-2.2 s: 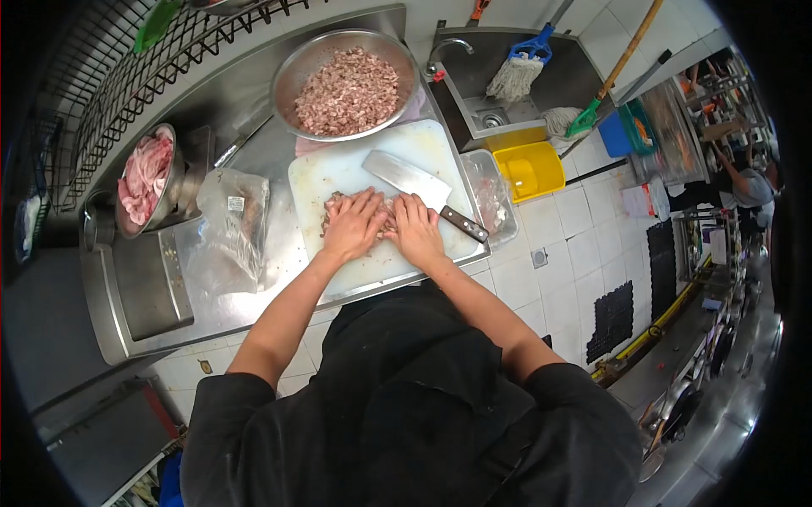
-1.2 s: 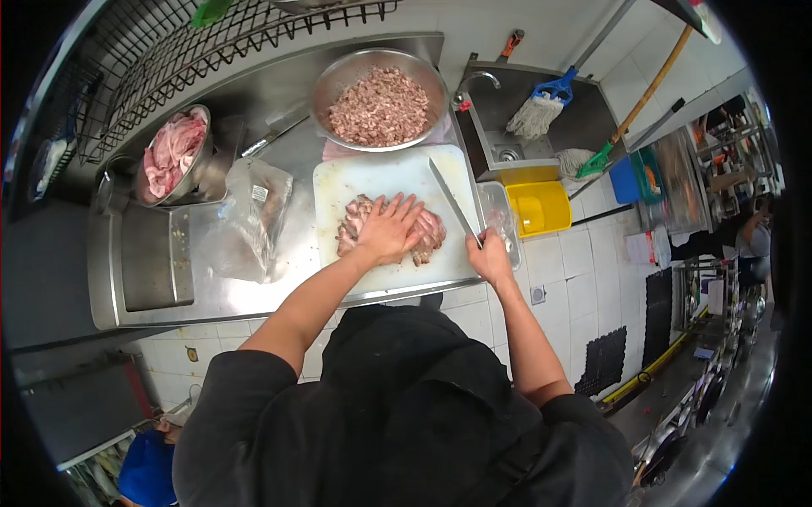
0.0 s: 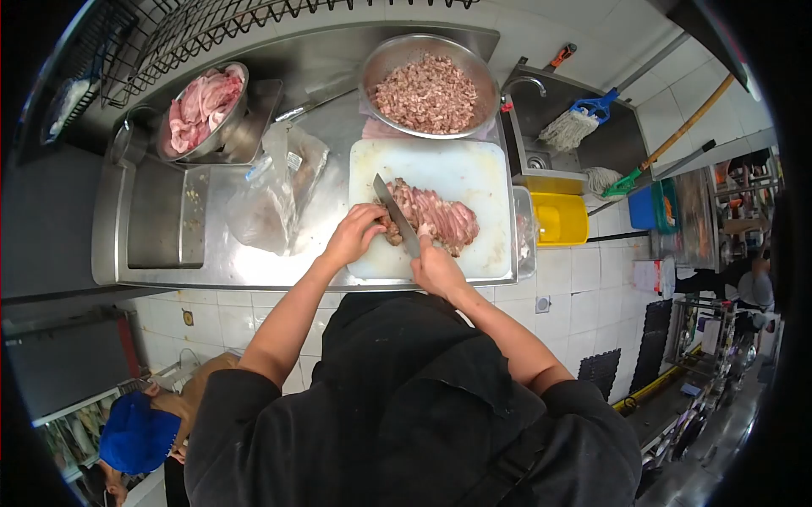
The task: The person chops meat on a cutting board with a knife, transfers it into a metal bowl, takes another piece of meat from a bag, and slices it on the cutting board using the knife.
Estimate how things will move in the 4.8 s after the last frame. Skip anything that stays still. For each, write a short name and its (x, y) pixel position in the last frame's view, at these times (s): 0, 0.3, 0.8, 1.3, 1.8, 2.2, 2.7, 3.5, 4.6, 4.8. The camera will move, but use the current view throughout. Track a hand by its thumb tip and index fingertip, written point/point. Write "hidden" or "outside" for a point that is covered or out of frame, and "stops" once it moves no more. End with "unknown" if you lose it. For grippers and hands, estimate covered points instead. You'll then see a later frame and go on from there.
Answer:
cleaver with dark handle: (402, 226) (394, 229) (398, 230) (390, 221) (383, 211) (381, 206) (381, 218) (376, 218) (367, 202) (378, 194)
left hand: (382, 224)/(382, 209) (376, 225)/(377, 219) (378, 221)/(380, 215) (376, 223)/(379, 218) (373, 220)/(376, 215) (372, 220)/(376, 216) (370, 222)/(374, 216) (360, 219)/(366, 215) (354, 209)/(360, 206) (358, 207)/(364, 200)
right hand: (417, 258)/(424, 246) (408, 255)/(413, 245) (417, 256)/(420, 246) (408, 251)/(413, 241) (396, 243)/(400, 231) (396, 235)/(399, 223) (389, 256)/(394, 245) (380, 254)/(389, 243) (371, 233)/(380, 222) (379, 205)/(387, 199)

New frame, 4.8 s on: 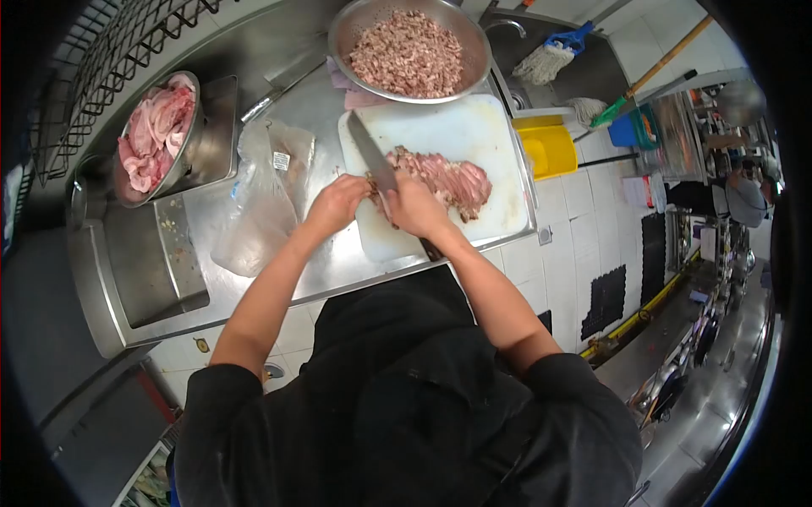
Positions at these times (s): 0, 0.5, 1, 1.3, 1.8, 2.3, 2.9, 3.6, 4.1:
cleaver with dark handle: (384, 174) (493, 162) (494, 179) (496, 180) (478, 171) (491, 188) (485, 169) (493, 181) (480, 181)
pile of sliced raw meat: (436, 183) (436, 185) (447, 190) (445, 189) (443, 188) (441, 186) (445, 186) stops
left hand: (365, 193)/(370, 184) (423, 180)/(409, 145) (463, 188)/(457, 152) (479, 197)/(477, 173) (478, 188)/(479, 176) (474, 192)/(476, 182) (478, 187)/(478, 179) (476, 203)/(479, 186) (480, 198)/(479, 187)
right hand: (390, 187)/(396, 178) (509, 185)/(510, 176) (518, 206)/(515, 195) (519, 210)/(516, 199) (502, 197)/(500, 192) (514, 214)/(511, 206) (506, 195)/(505, 188) (517, 211)/(516, 203) (510, 209)/(507, 201)

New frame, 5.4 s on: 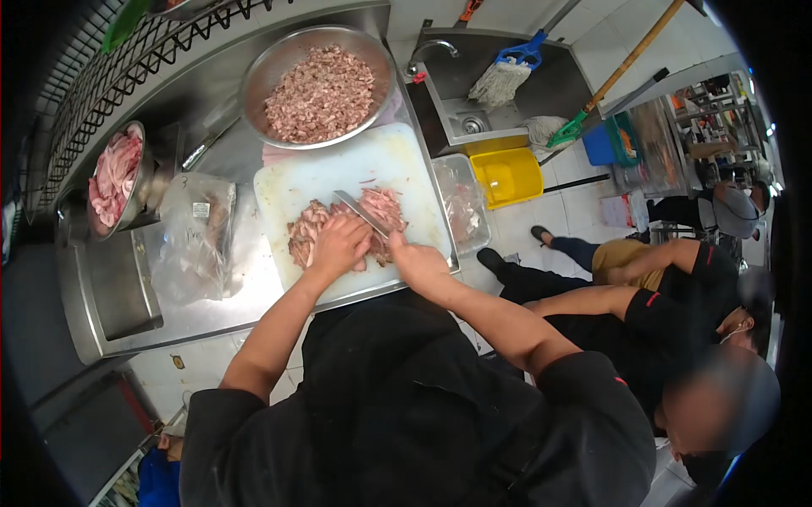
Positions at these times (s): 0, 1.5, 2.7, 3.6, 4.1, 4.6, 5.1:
cleaver with dark handle: (374, 223) (366, 221) (369, 217) (362, 217) (351, 220) (362, 229) (362, 237)
left hand: (366, 235)/(368, 224) (358, 231)/(360, 221) (349, 226)/(352, 217) (345, 220)/(347, 212) (344, 219)/(344, 215) (339, 233)/(339, 226) (344, 238)/(344, 221)
right hand: (405, 252)/(404, 245) (388, 254)/(389, 240) (391, 248)/(393, 237) (384, 246)/(383, 237) (375, 246)/(376, 236) (379, 259)/(382, 246) (388, 274)/(391, 267)

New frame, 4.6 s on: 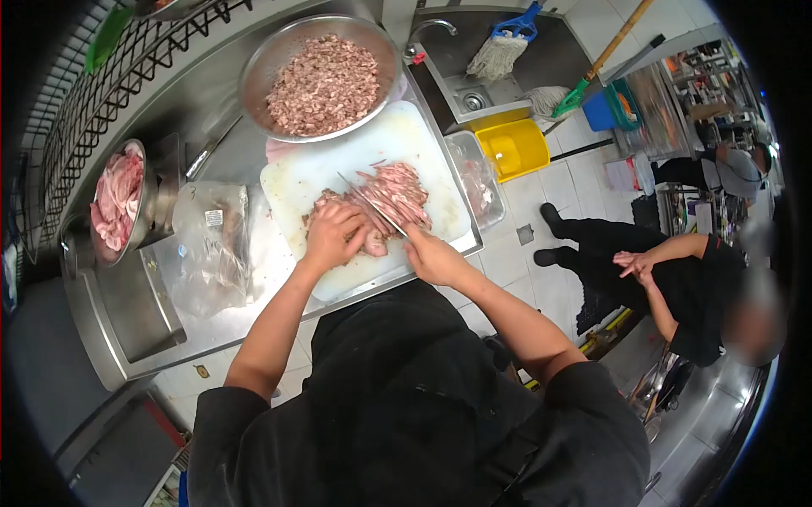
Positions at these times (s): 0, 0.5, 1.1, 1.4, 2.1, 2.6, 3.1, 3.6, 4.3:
cleaver with dark handle: (384, 217) (385, 225) (369, 209) (366, 207) (366, 210) (378, 211) (376, 219) (360, 212) (371, 214)
left hand: (362, 224)/(361, 216) (367, 227)/(366, 210) (369, 225)/(366, 210) (368, 228)/(365, 214) (364, 223)/(360, 209) (357, 226)/(352, 212) (354, 222)/(353, 214) (353, 221)/(353, 211) (370, 239)/(365, 227)
right hand: (406, 245)/(407, 231) (417, 259)/(418, 252) (399, 236)/(398, 228) (391, 235)/(393, 225) (396, 239)/(398, 231) (400, 237)/(405, 227) (398, 255)/(404, 247) (384, 243)/(391, 235) (393, 238)/(398, 230)

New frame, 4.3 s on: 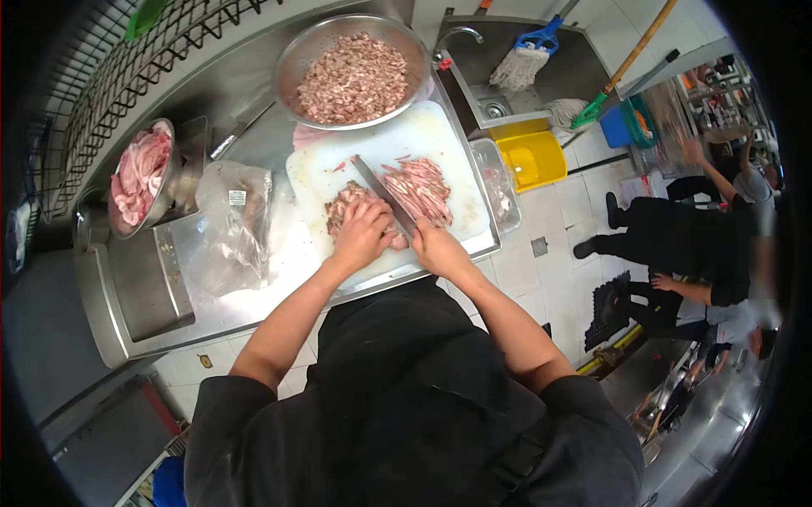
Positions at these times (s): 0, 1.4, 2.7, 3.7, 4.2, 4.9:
cleaver with dark handle: (393, 205) (389, 218) (393, 219) (377, 210) (383, 214) (383, 221)
left hand: (391, 230)/(387, 218) (367, 214)/(369, 203) (373, 222)/(373, 213) (370, 219)/(370, 210) stops
right hand: (414, 230)/(419, 223) (414, 256)/(417, 249) (414, 250)/(417, 242) (405, 236)/(403, 227) (413, 238)/(411, 231) (417, 253)/(415, 246)

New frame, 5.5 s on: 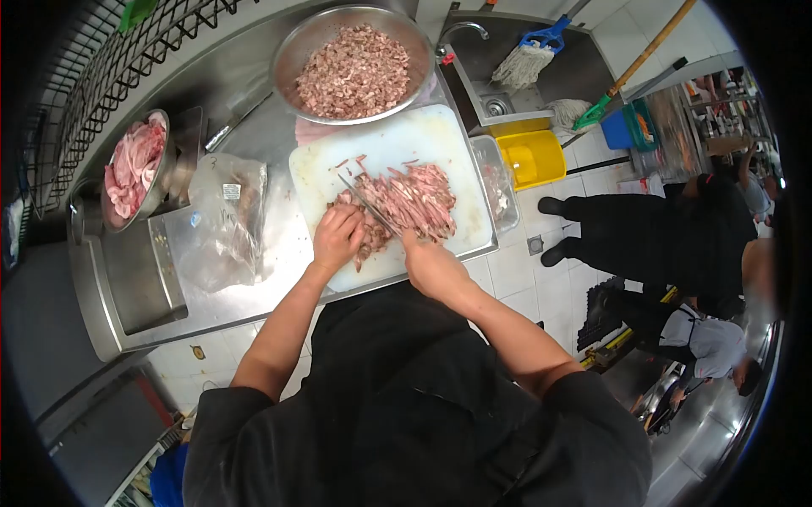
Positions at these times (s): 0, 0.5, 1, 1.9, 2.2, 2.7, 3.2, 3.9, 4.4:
cleaver with dark handle: (379, 217) (374, 221) (374, 215) (361, 211) (376, 221) (368, 217) (356, 202) (365, 223) (355, 215)
left hand: (358, 221)/(360, 213) (358, 220)/(358, 212) (352, 218)/(352, 210) (350, 217)/(350, 211) (334, 204)/(333, 199) (330, 194)/(330, 188) (330, 195)/(331, 189) (350, 223)/(351, 213) (351, 223)/(350, 215)
right hand: (413, 253)/(413, 241) (405, 253)/(402, 246) (407, 247)/(403, 233) (394, 234)/(390, 226) (411, 253)/(409, 239) (397, 244)/(397, 234) (382, 220)/(382, 213) (394, 249)/(393, 241) (386, 239)/(385, 231)

